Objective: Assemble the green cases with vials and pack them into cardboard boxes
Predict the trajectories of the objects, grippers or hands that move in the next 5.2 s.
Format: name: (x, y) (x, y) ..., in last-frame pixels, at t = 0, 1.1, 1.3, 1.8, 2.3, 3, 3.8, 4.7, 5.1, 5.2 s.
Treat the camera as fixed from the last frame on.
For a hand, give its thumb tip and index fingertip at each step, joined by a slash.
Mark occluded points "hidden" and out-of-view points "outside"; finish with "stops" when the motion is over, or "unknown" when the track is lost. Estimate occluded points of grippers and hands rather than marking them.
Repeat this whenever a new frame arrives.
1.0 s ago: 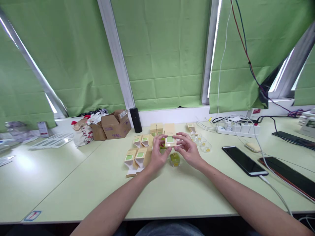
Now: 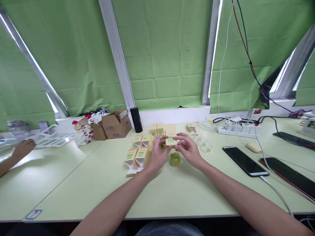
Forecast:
small tan cardboard box: (171, 140) (170, 134) (165, 136) (166, 141) (171, 154) (171, 156) stops
green case with clear cover and vials: (175, 159) (175, 159) (175, 159) (175, 159) (181, 154) (180, 154) (180, 155) (179, 136) (173, 142) (174, 141)
left hand: (172, 145)/(168, 139) (168, 142)/(164, 135) (167, 140)/(164, 140) (165, 144)/(160, 136) (168, 159)/(166, 148) (166, 148)/(168, 148) (162, 153)/(165, 143) stops
right hand: (175, 146)/(174, 140) (173, 151)/(168, 141) (173, 153)/(167, 142) (176, 161)/(174, 156) (181, 157)/(180, 153) (181, 157)/(181, 153) (182, 158)/(180, 154) (182, 139)/(180, 131) (177, 145)/(172, 137) (177, 145)/(173, 137)

